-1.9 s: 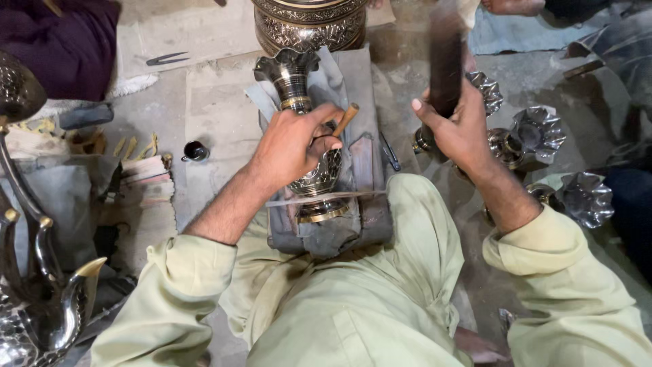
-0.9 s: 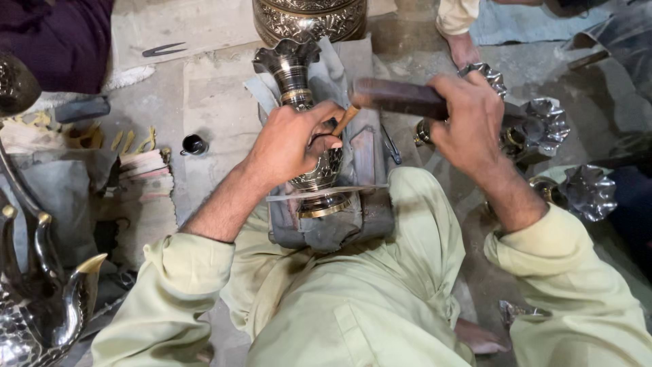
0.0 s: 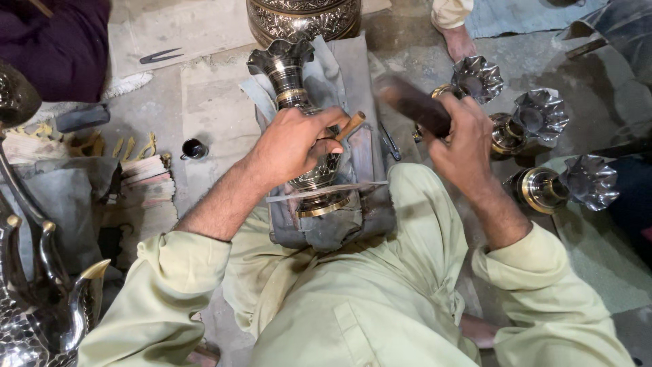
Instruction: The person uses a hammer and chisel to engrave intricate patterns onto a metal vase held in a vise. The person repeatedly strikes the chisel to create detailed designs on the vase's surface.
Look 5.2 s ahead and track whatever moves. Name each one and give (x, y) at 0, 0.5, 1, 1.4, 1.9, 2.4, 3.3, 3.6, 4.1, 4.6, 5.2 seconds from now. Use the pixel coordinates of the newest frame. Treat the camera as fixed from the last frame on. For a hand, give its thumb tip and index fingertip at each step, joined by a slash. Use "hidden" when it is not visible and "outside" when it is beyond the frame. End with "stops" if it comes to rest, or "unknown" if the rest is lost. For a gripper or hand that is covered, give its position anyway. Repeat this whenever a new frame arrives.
dark wooden mallet stick: (422, 109) (410, 115) (435, 107) (430, 111) (451, 99) (402, 199) (443, 154) (416, 163) (452, 154) (413, 172) (444, 170)
wooden-handled chisel: (347, 128) (349, 128) (349, 128) (348, 127) (349, 134) (356, 144) (355, 149) (358, 145) (355, 149) (356, 152) (349, 160)
left hand: (343, 147)/(344, 122) (341, 146)/(343, 123) (343, 147)/(347, 121) (340, 149)/(345, 123) (336, 151)/(346, 132) (345, 157)/(358, 136) (346, 161)/(357, 137) (342, 162)/(352, 142) (343, 163)/(355, 142) (339, 167)/(356, 144) (331, 171)/(351, 148)
right hand: (429, 133)/(430, 111) (416, 128)/(429, 111) (421, 129)/(431, 111) (426, 131)/(436, 108) (426, 134)/(435, 108) (389, 204)/(389, 184) (413, 183)/(433, 161) (412, 187)/(431, 160) (414, 182)/(435, 160) (416, 184)/(434, 161) (421, 186)/(441, 160)

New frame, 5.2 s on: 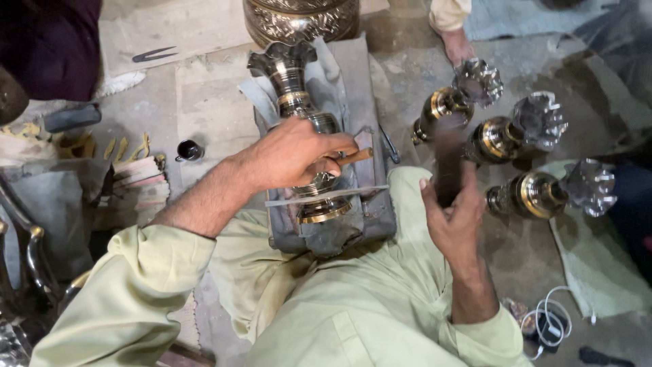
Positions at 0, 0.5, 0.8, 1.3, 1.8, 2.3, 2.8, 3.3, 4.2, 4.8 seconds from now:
dark wooden mallet stick: (448, 168) (433, 161) (390, 201) (385, 194) (418, 167) (415, 175) (352, 183) (362, 174) (401, 105) (402, 89)
wooden-handled chisel: (352, 158) (334, 132) (338, 146) (346, 152) (352, 157) (339, 138) (253, 165) (269, 156) (291, 169) (290, 165)
engraved metal vase with fluted rim: (306, 139) (306, 139) (306, 139) (306, 139) (306, 139) (306, 139) (294, 136) (294, 130) (280, 132) (280, 132)
left hand: (335, 168)/(355, 146) (328, 149)/(339, 116) (332, 163)/(343, 133) (331, 163)/(351, 140) (331, 165)/(354, 147) (335, 152)/(343, 131) (272, 177)/(256, 159) (289, 164)/(269, 150) (305, 165)/(295, 164) (305, 163)/(294, 154)
right hand: (425, 184)/(445, 157) (408, 192)/(418, 169) (371, 213)/(376, 192) (370, 211)/(373, 191) (425, 184)/(437, 152) (414, 197)/(423, 174) (344, 208)/(356, 189) (345, 202)/(352, 179) (386, 108)/(370, 93) (401, 104)/(374, 84)

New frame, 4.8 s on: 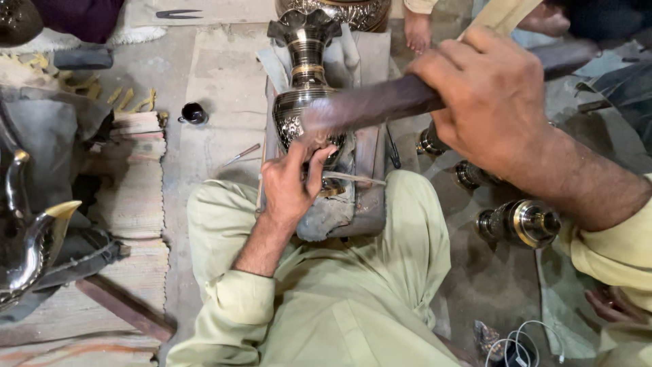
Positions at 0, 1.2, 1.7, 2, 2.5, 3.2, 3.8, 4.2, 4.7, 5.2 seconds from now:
dark wooden mallet stick: (448, 87) (476, 87) (475, 81) (467, 74) (458, 90) (463, 86) (449, 93) (456, 87) (449, 89) (492, 87)
wooden-handled chisel: (309, 145) (318, 140) (311, 140) (309, 143) (288, 136) (309, 152) (315, 147) (311, 150) (312, 149) (316, 149)
left hand: (324, 147)/(316, 135) (330, 146)/(322, 129) (324, 141)/(309, 124) (326, 144)/(314, 132) (309, 139)/(287, 127) (325, 144)/(312, 134) (327, 147)/(314, 139) (326, 145)/(313, 143) (330, 145)/(316, 147) (330, 147)/(320, 137)
right hand: (442, 103)/(423, 74) (452, 105)/(439, 79) (462, 100)/(447, 73) (440, 76)/(424, 69) (447, 113)/(431, 75) (442, 84)/(427, 73) (444, 93)/(424, 79) (448, 89)/(431, 72) (440, 86)/(432, 82) (449, 88)/(442, 83)

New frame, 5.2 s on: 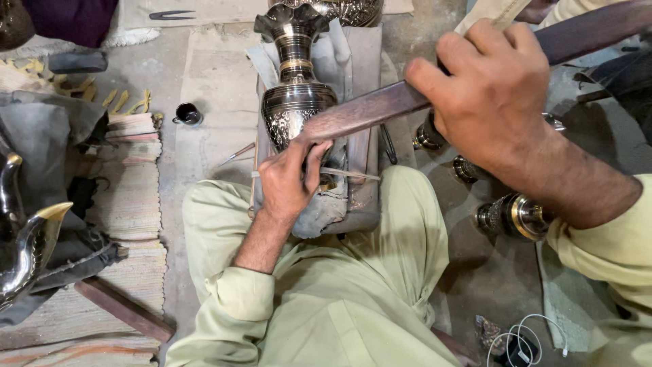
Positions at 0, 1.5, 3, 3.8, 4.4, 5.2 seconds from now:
dark wooden mallet stick: (474, 75) (350, 206) (383, 68) (426, 66) (434, 63) (428, 70)
wooden-handled chisel: (307, 147) (254, 140) (290, 137) (301, 140) stops
left hand: (321, 144)/(310, 135) (278, 144)/(259, 133) (311, 140)/(297, 138) (314, 145)/(306, 132) (312, 145)/(305, 136) (310, 149)/(304, 131)
right hand: (432, 79)/(424, 74) (348, 213)/(344, 191) (369, 75)/(343, 56) (401, 75)/(375, 59) (410, 87)/(382, 60) (417, 78)/(398, 63)

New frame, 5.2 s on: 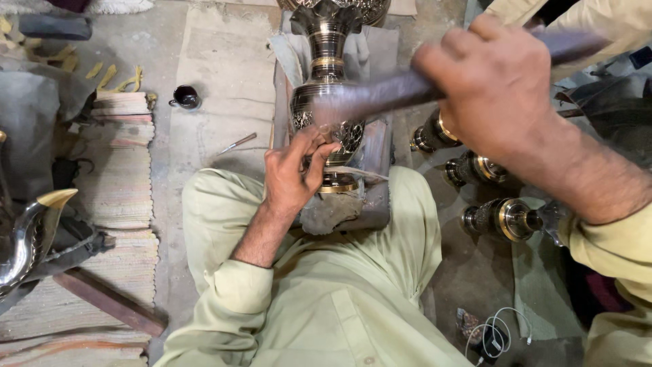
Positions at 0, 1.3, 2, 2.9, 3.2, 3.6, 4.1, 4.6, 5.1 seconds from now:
dark wooden mallet stick: (458, 77) (474, 94) (461, 92) (483, 98) (462, 96) (444, 112) (446, 127) (450, 117) (468, 113)
wooden-handled chisel: (319, 136) (337, 124) (342, 123) (338, 128) (348, 130) (356, 121) (365, 135) stops
left hand: (322, 144)/(319, 126) (328, 139)/(336, 118) (326, 142)/(335, 113) (324, 148)/(332, 120) (332, 145)/(344, 124) (347, 142)/(357, 113) (349, 147)/(362, 125) stops
right hand: (444, 85)/(431, 68) (456, 108)/(452, 76) (457, 111)/(454, 77) (463, 109)/(457, 82) (464, 111)/(469, 78) (453, 137)/(459, 107) (464, 138)/(462, 114) (460, 128)/(472, 107) (457, 133)/(466, 114)

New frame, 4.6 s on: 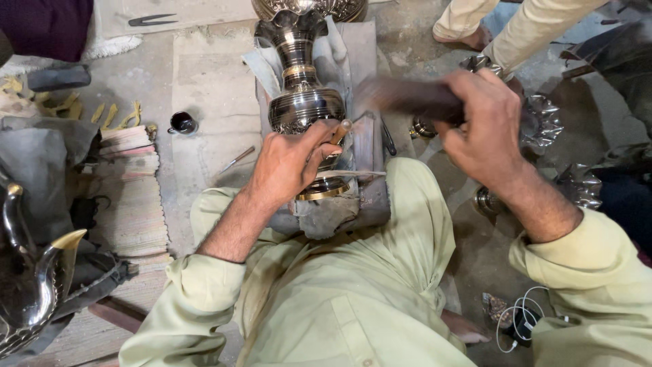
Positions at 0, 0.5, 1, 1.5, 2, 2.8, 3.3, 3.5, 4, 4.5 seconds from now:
dark wooden mallet stick: (426, 100) (448, 92) (464, 110) (460, 125) (349, 176) (342, 205) (412, 156) (395, 99) (426, 36) (398, 2)
wooden-handled chisel: (339, 133) (342, 132) (343, 134) (308, 126) (239, 171) (247, 122) (313, 90) (315, 90) (310, 87) (314, 84)
left hand: (330, 147)/(335, 122) (332, 147)/(335, 125) (333, 150)/(337, 126) (316, 142)/(315, 121) (256, 178)/(245, 165) (269, 134)/(252, 112) (324, 109)/(309, 78) (324, 108)/(310, 80) stops
right hand: (439, 111)/(447, 86) (440, 115)/(445, 93) (454, 122)/(451, 93) (447, 140)/(438, 112) (349, 188)/(358, 176) (341, 215)/(339, 191) (398, 162)/(394, 138) (391, 137)/(393, 117) (420, 45)/(415, 24) (415, 40)/(420, 18)

